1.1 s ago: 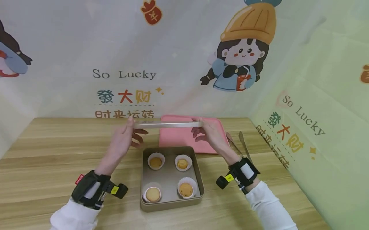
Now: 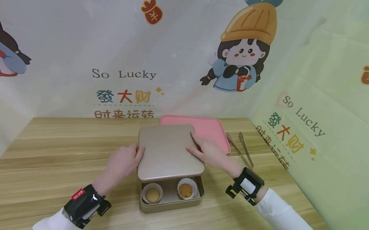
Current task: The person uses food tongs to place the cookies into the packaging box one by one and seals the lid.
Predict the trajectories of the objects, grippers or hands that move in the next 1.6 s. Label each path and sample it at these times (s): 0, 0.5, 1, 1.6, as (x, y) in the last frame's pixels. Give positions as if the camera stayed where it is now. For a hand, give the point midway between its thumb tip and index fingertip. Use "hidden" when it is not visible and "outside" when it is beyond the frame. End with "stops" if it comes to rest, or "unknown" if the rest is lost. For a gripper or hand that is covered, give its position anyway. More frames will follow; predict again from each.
bronze square tin lid: (169, 151) (171, 169) (171, 173) (171, 174)
left hand: (139, 149) (141, 164) (142, 167) (142, 167)
right hand: (185, 137) (186, 153) (186, 156) (185, 157)

